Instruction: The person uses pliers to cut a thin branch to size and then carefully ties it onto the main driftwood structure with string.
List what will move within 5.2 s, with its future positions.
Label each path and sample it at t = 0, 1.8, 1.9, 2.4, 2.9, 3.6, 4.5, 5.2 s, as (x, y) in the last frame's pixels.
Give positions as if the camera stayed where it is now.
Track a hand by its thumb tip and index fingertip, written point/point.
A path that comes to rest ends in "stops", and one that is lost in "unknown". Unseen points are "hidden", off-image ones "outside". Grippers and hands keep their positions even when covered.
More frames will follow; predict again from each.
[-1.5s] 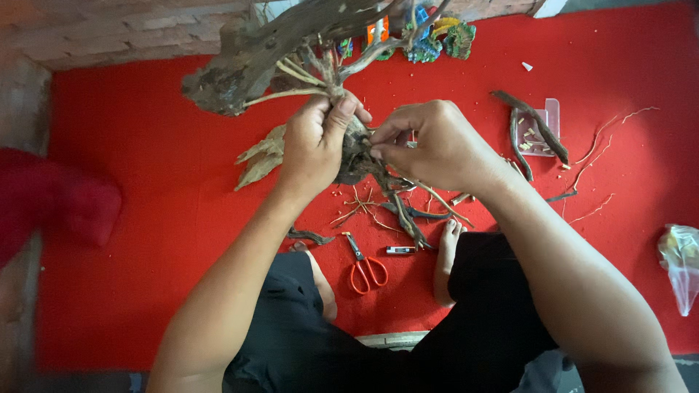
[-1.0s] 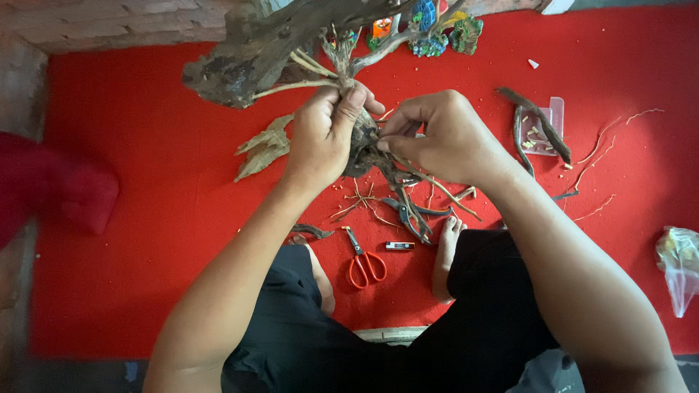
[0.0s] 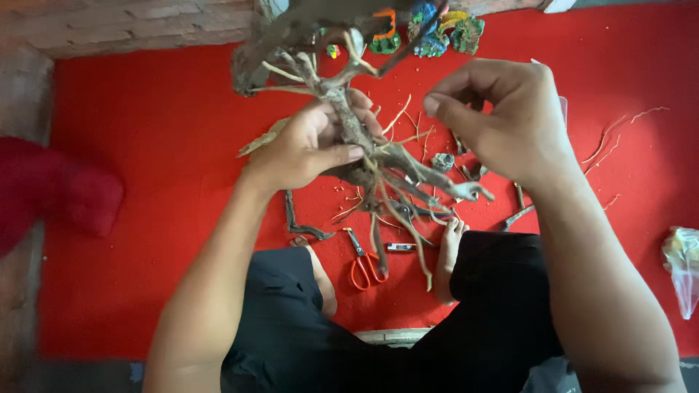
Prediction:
driftwood tree sculpture: (336, 100) (303, 94) (304, 97) (323, 94) (329, 94) (337, 101) (338, 107) (299, 95)
thin pale curved branch: (406, 223) (382, 178) (383, 178) (416, 190) (423, 188) (418, 195) (405, 205) (390, 182)
left hand: (360, 153)/(371, 109) (331, 132)/(330, 93) (330, 130)/(330, 98) (355, 141)/(350, 94) (358, 138)/(352, 88) (362, 140)/(363, 104) (361, 159)/(364, 105) (334, 145)/(330, 76)
right hand: (430, 102)/(432, 110) (451, 252)/(460, 251) (434, 212)/(443, 217) (368, 155)/(369, 145) (379, 162)/(375, 155) (382, 160)/(376, 161) (379, 157)/(377, 154) (405, 219)/(407, 201)

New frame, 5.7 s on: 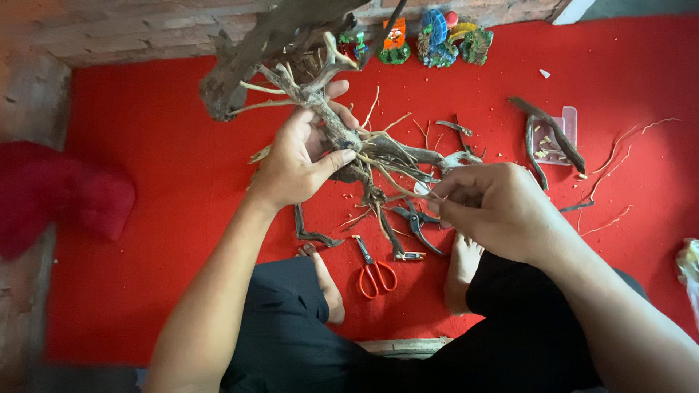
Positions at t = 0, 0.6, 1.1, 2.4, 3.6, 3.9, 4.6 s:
driftwood tree sculpture: (321, 107) (323, 105) (322, 106) (312, 103) (327, 110) (345, 111) (358, 107)
thin pale curved branch: (402, 190) (405, 181) (405, 180) (397, 180) (404, 176) (412, 176) hidden
left hand: (352, 152)/(346, 88) (354, 151)/(348, 86) (355, 149)/(346, 84) (353, 146)/(339, 98) (355, 149)/(353, 122) (374, 152)/(370, 124) (392, 153)/(385, 119)
right hand: (433, 205)/(433, 209) (439, 192)/(435, 196) (441, 190)/(436, 189) (437, 192)/(427, 188) (468, 175)/(461, 173) (420, 164)/(421, 157) (403, 165)/(400, 158)

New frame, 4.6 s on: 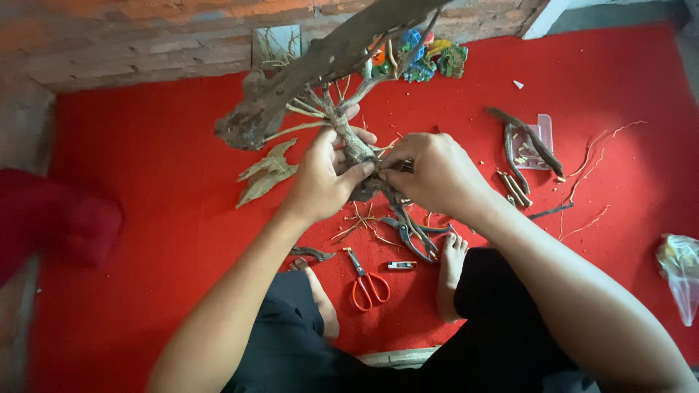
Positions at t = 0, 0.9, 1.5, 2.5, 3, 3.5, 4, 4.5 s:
driftwood tree sculpture: (340, 123) (343, 122) (345, 126) (346, 125) (342, 132) (343, 134) stops
thin pale curved branch: hidden (425, 199) (430, 201) (417, 218) (397, 237) (400, 234) (401, 229) (412, 233)
left hand: (374, 166)/(366, 133) (365, 146)/(365, 133) (361, 146)/(362, 134) (372, 178)/(372, 141) (360, 188)/(365, 126) (363, 185)/(370, 137) (361, 191)/(367, 160) (368, 187)/(374, 157)
right hand: (386, 176)/(383, 169) (389, 175)/(381, 167) (390, 175)/(381, 169) (395, 172)/(388, 167) (408, 174)/(399, 170) (387, 178)/(382, 171) (379, 185)/(375, 178) (378, 198)/(378, 189)

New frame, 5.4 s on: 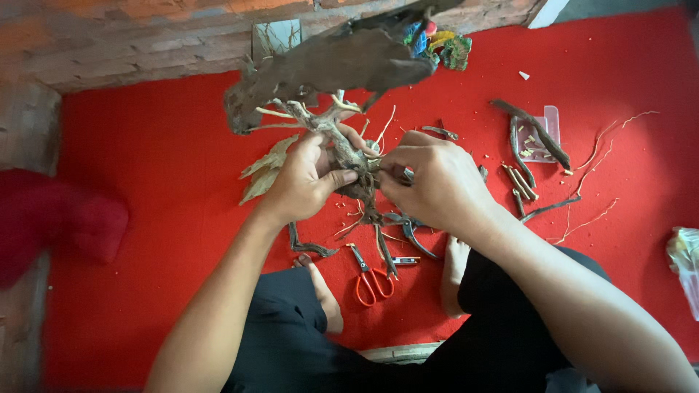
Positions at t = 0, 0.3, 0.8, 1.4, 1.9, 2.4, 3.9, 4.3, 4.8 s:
driftwood tree sculpture: (328, 128) (330, 129) (335, 132) (329, 126) (337, 129) (339, 128) (349, 126) stops
thin pale curved branch: hidden hidden hidden (411, 229) (449, 237) (414, 222) (412, 215) stops
left hand: (359, 171)/(361, 134) (365, 183)/(365, 137) (363, 176)/(367, 140) (362, 176)/(364, 128) (364, 182)/(366, 139) (365, 180)/(365, 143) (374, 179)/(345, 111) stops

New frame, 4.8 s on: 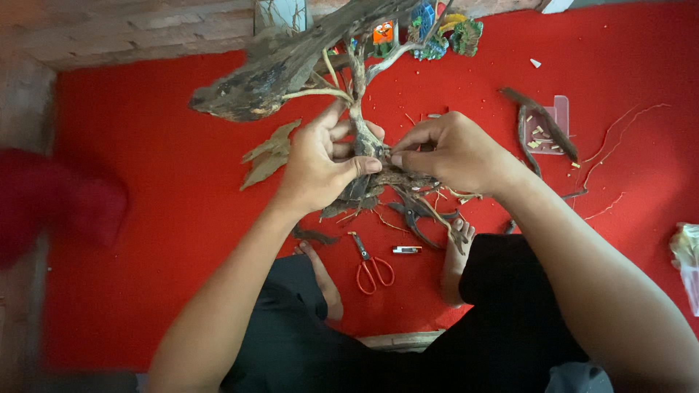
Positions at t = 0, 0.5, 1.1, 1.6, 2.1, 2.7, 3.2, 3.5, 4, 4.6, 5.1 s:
driftwood tree sculpture: (355, 111) (356, 112) (348, 108) (343, 111) (344, 112) (343, 115) (343, 117) (344, 117) (342, 116) (342, 117) (310, 95)
thin pale curved branch: (425, 203) (422, 207) hidden hidden (425, 205) (387, 242) (380, 257) (379, 257) (373, 256) (371, 255) (381, 182)
left hand: (383, 165)/(351, 92) (381, 166)/(352, 90) (372, 152)/(363, 105) (379, 153)/(367, 118) (380, 156)/(367, 119) (367, 174)/(369, 135) (367, 185)/(369, 149) (366, 186)/(369, 149) (362, 185)/(365, 153) (364, 186)/(369, 152) (351, 141)/(341, 112)
right hand: (398, 160)/(390, 158) (395, 164)/(387, 162) (395, 165)/(388, 159) (387, 165)/(381, 159) (392, 161)/(385, 155) (432, 147)/(420, 139) (418, 157)/(407, 149) (411, 163)/(402, 157) (404, 169)/(396, 162) (404, 165)/(395, 160) (425, 143)/(419, 134)

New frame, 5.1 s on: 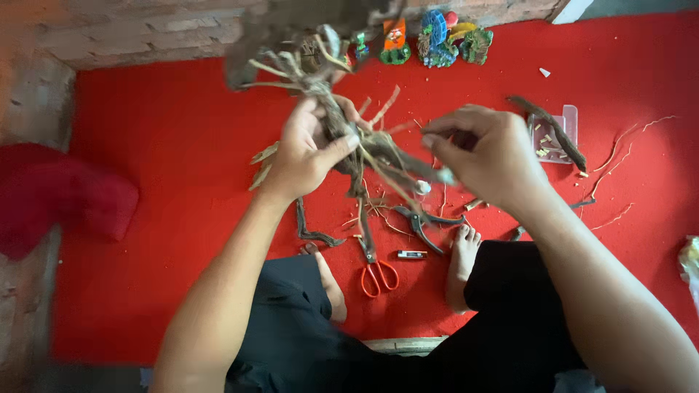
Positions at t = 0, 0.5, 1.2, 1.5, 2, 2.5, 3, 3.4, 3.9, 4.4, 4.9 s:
driftwood tree sculpture: (323, 96) (274, 84) (274, 87) (269, 87) (269, 82) (279, 83) (279, 84) (281, 84) (279, 83) (289, 84) (295, 85)
thin pale curved branch: (389, 182) (383, 147) (381, 133) (374, 126) (378, 119) (380, 148) (380, 140) (379, 138) (379, 137) (385, 130) (391, 138)
left hand: (360, 142)/(352, 113) (330, 114)/(307, 87) (323, 107)/(294, 80) (319, 104)/(287, 77) (319, 105)/(292, 71) (322, 110)/(295, 73) (327, 112)/(300, 72) (327, 114)/(310, 85) (325, 112)/(306, 86) (329, 115)/(312, 93) (331, 117)/(316, 94)
right hand: (433, 146)/(427, 137) (435, 149)/(433, 139) (436, 136)/(447, 128) (420, 150)/(420, 137) (432, 132)/(429, 131) (428, 151)/(421, 152) (433, 147)/(427, 148) (433, 144)/(435, 143) (431, 139)/(432, 142) (437, 143)/(441, 143) (446, 146)/(449, 147)

